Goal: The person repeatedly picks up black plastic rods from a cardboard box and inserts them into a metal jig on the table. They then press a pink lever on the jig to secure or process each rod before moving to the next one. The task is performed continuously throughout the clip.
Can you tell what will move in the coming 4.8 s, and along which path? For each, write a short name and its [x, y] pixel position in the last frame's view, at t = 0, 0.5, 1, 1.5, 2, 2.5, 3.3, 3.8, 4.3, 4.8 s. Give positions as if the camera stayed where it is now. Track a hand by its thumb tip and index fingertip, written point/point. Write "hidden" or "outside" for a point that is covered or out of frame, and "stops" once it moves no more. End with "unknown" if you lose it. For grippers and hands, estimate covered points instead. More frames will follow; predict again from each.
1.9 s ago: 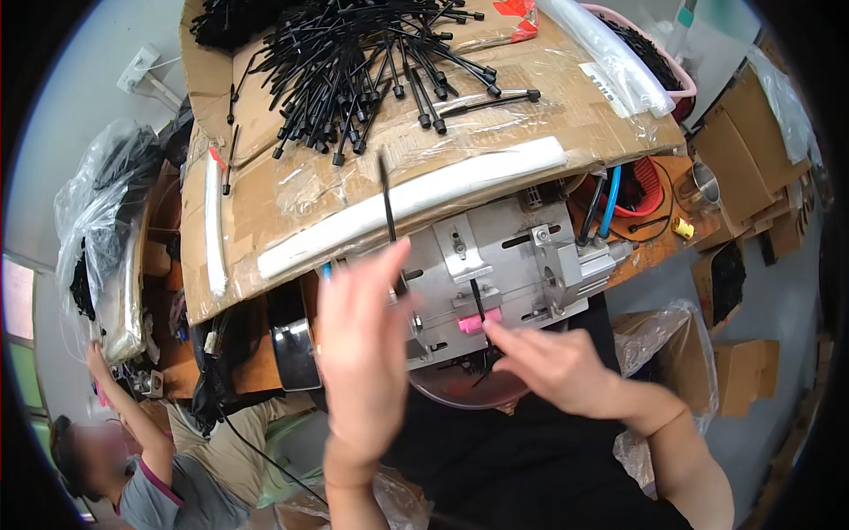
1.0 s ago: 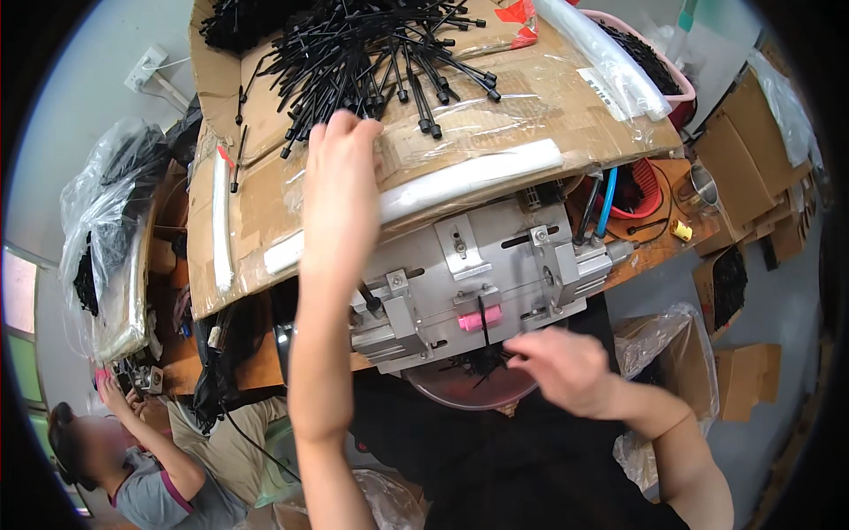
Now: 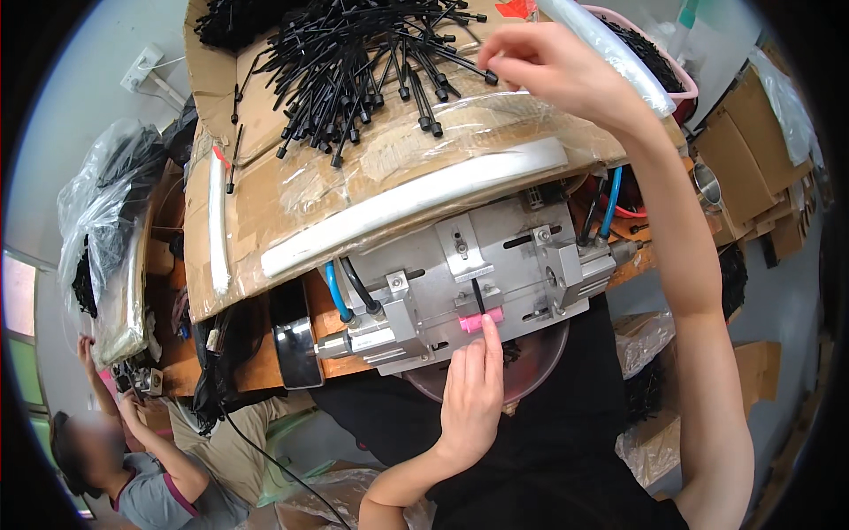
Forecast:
black plastic rod: [479, 299] [488, 327] hidden hidden hidden hidden hidden hidden hidden hidden
black plastic rod: [470, 33] [494, 311] [482, 319] hidden hidden hidden hidden hidden hidden hidden
black plastic rod: [345, 136] [342, 129] [423, 278] [477, 299] [491, 321] [491, 321] hidden hidden hidden hidden
black plastic rod: hidden hidden hidden hidden hidden [392, 225] [490, 321] hidden hidden hidden
black plastic rod: hidden hidden hidden hidden hidden hidden [505, 309] [483, 314] hidden hidden
black plastic rod: hidden hidden hidden hidden hidden hidden hidden [423, 217] [476, 299] hidden
black plastic rod: hidden hidden hidden hidden hidden [482, 82] [482, 82] [482, 82] [548, 100] [479, 302]
left hand: [485, 370]/[484, 315] [350, 166]/[348, 141] [453, 360]/[436, 301] [491, 364]/[490, 312] [385, 111]/[386, 107] [407, 325]/[399, 256] [416, 198]/[425, 151] [439, 323]/[437, 244] [481, 372]/[484, 313] [403, 185]/[399, 171]
right hand: [490, 72]/[491, 63] [502, 362]/[500, 323] [512, 217]/[506, 183] [519, 90]/[499, 84] [514, 133]/[496, 114] outside [506, 365]/[506, 321] [517, 269]/[516, 222] [553, 168]/[552, 149] [492, 364]/[487, 322]

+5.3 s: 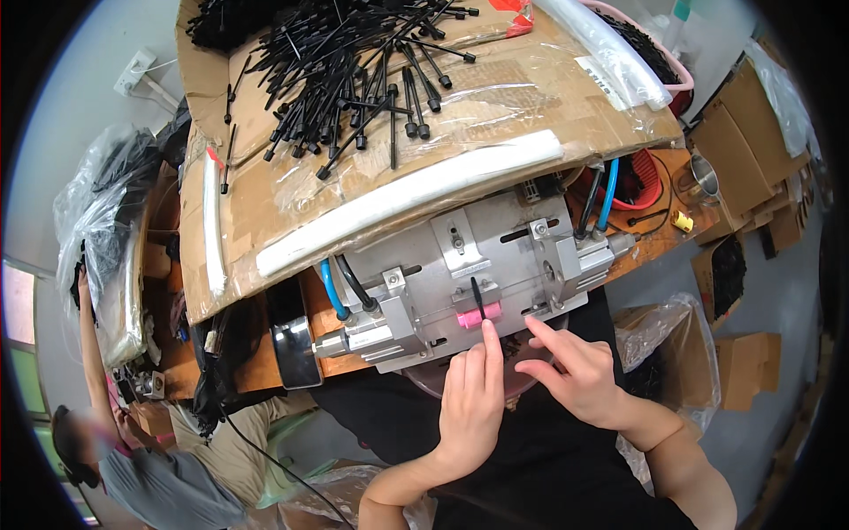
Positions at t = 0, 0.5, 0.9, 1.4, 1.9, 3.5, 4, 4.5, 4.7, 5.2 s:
black plastic rod: [478, 299] [484, 316] hidden hidden hidden hidden hidden hidden hidden hidden
black plastic rod: [342, 150] [342, 150] [409, 131] [422, 279] [467, 294] hidden hidden hidden hidden hidden
black plastic rod: [442, 49] [442, 49] [442, 49] [478, 52] [591, 142] [479, 311] [479, 311] hidden hidden hidden
black plastic rod: hidden hidden hidden hidden hidden hidden [312, 132] [461, 303] [479, 292] [483, 322]
black plastic rod: hidden hidden hidden hidden hidden hidden hidden [556, 21] [624, 49] [494, 315]
left hand: [491, 379]/[486, 320] [428, 318]/[440, 262] [390, 154]/[391, 134] [450, 357]/[438, 307] [480, 361]/[479, 306] [306, 154]/[305, 124] [276, 146]/[285, 136] [483, 370]/[470, 322] [487, 367]/[486, 310] [306, 208]/[314, 194]
right hand: [517, 370]/[529, 317] [485, 414]/[492, 398] [512, 399]/[523, 384] [494, 59]/[500, 53] [573, 269]/[579, 228] [359, 100]/[349, 89] [465, 74]/[450, 73] [640, 42]/[587, 20] [697, 109]/[652, 68] [502, 367]/[495, 325]

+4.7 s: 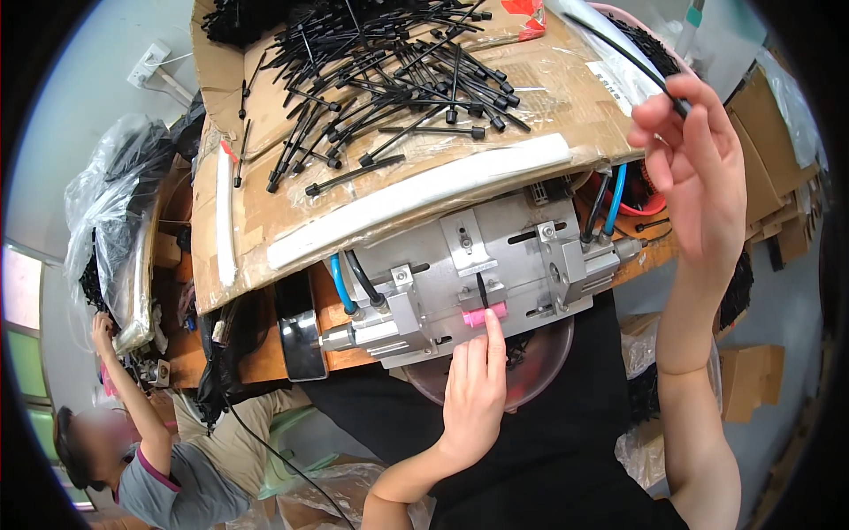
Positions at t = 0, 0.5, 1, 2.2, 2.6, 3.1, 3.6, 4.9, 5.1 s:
black plastic rod: [483, 293] [486, 322] hidden hidden hidden hidden hidden hidden hidden
black plastic rod: [626, 56] [497, 315] [482, 319] hidden hidden hidden hidden hidden hidden
black plastic rod: [356, 174] [357, 173] [419, 299] hidden hidden hidden hidden hidden hidden
black plastic rod: [398, 135] [398, 135] [398, 135] [439, 212] [484, 292] [492, 309] hidden hidden hidden
left hand: [489, 367]/[489, 310] [315, 206]/[323, 192] [432, 362]/[432, 309] [413, 314]/[422, 250] [499, 360]/[491, 311] [346, 210]/[355, 159] [350, 190]/[353, 161] [450, 360]/[429, 301] [345, 178]/[344, 136]
right hand: [698, 116]/[655, 75] [504, 368]/[498, 326] [498, 212]/[495, 181] [509, 358]/[491, 320] [517, 130]/[524, 106] [475, 146]/[474, 136] [527, 73]/[517, 60] [490, 359]/[481, 317] [501, 359]/[491, 310]

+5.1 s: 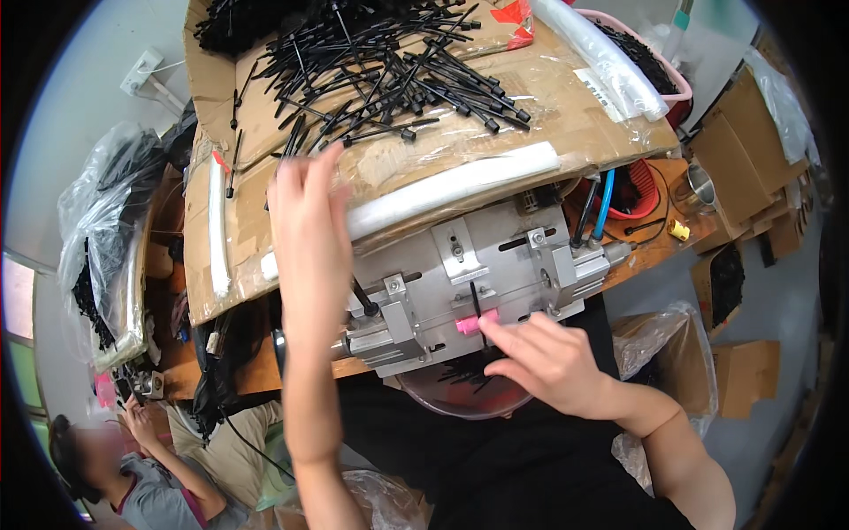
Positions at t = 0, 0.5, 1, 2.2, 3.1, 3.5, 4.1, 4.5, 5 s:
black plastic rod: [478, 311] [495, 396] hidden hidden hidden hidden hidden hidden hidden
black plastic rod: hidden [380, 182] [470, 300] hidden hidden hidden hidden hidden hidden
black plastic rod: hidden [471, 91] [572, 60] hidden hidden hidden hidden hidden hidden
black plastic rod: hidden hidden [360, 145] [361, 141] [455, 305] [465, 302] hidden hidden hidden
black plastic rod: hidden hidden hidden hidden [565, 90] [573, 176] [473, 305] hidden hidden
black plastic rod: hidden hidden hidden hidden [361, 141] [361, 141] [365, 149] [456, 302] [459, 304]
left hand: [336, 189]/[334, 147] [343, 228]/[341, 217] [499, 364]/[481, 321] [327, 175]/[324, 137] [465, 376]/[463, 325] [480, 368]/[476, 316] [370, 204]/[370, 180] [470, 379]/[465, 325] [470, 373]/[472, 318]
right hand: [494, 366]/[483, 318] [496, 112]/[495, 93] [623, 100]/[593, 78] [495, 372]/[482, 321] [580, 154]/[566, 128] [558, 291]/[568, 249] [486, 367]/[475, 326] [424, 119]/[426, 104] [536, 291]/[534, 260]

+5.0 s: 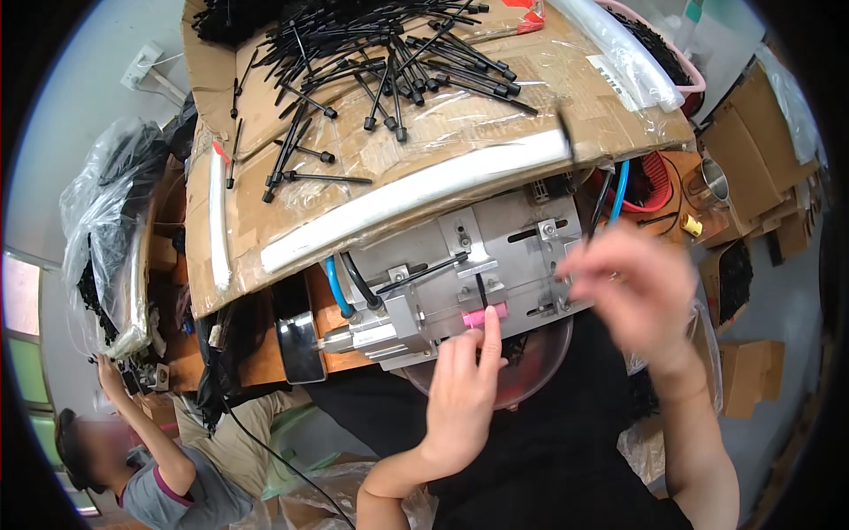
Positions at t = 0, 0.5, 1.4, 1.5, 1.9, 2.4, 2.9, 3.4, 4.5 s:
black plastic rod: [424, 272] [424, 272] [400, 174] [397, 163] [392, 171] [401, 138] [416, 208] [492, 287] hidden
black plastic rod: [569, 152] [492, 293] [502, 311] [502, 311] [502, 311] hidden hidden hidden hidden
black plastic rod: hidden hidden hidden hidden [578, 50] [607, 50] [653, 82] [667, 128] [499, 308]
black plastic rod: [328, 179] [328, 179] [328, 179] [328, 179] [328, 179] [328, 179] [328, 179] [328, 179] [384, 176]
left hand: [485, 364]/[492, 307] [397, 285]/[396, 248] [427, 258]/[431, 239] [389, 181]/[377, 164] [355, 219]/[355, 191] [407, 142]/[392, 136] [438, 290]/[436, 276] [503, 355]/[502, 307] [319, 244]/[344, 212]
right hand: [565, 283]/[568, 249] [502, 356]/[497, 313] [469, 112]/[450, 103] [494, 78]/[480, 67] [646, 50]/[610, 37] [658, 83]/[633, 74] [698, 128]/[675, 110] [694, 189]/[683, 163] [531, 187]/[517, 162]

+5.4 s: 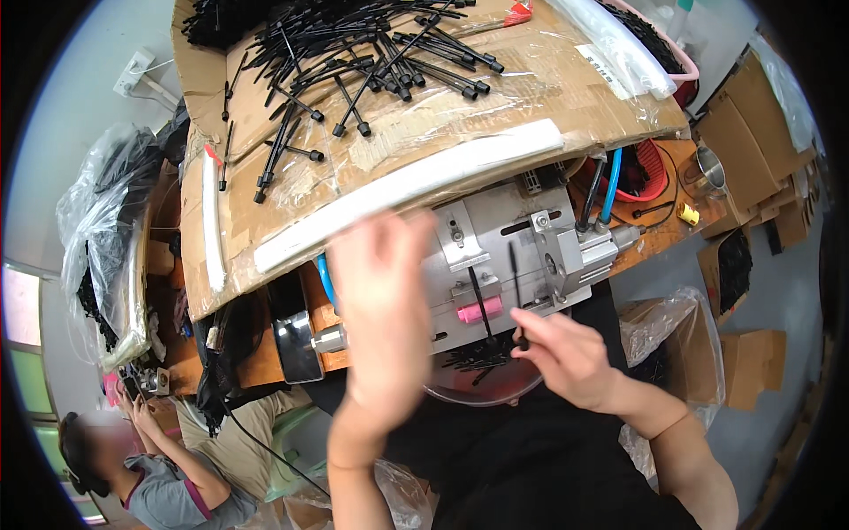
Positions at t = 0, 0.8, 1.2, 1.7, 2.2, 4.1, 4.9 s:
black plastic rod: [352, 105] [471, 296] [467, 281] hidden hidden hidden hidden
black plastic rod: hidden [314, 131] [314, 131] [340, 140] [469, 298] hidden hidden
black plastic rod: hidden hidden hidden [424, 62] [542, 23] hidden hidden
black plastic rod: hidden hidden hidden hidden hidden [464, 297] [480, 316]
black plastic rod: hidden hidden hidden hidden hidden [503, 69] [488, 307]
left hand: [409, 257]/[424, 224] [494, 361]/[481, 317] [475, 343]/[469, 291] [350, 184]/[344, 170] [494, 359]/[481, 317] [481, 367]/[478, 321] [297, 170]/[320, 138]
right hand: [520, 349]/[516, 309] [534, 332]/[542, 272] [557, 283]/[557, 240] [491, 71]/[476, 66] [599, 51]/[564, 37] [504, 57]/[501, 51] [498, 363]/[494, 321]

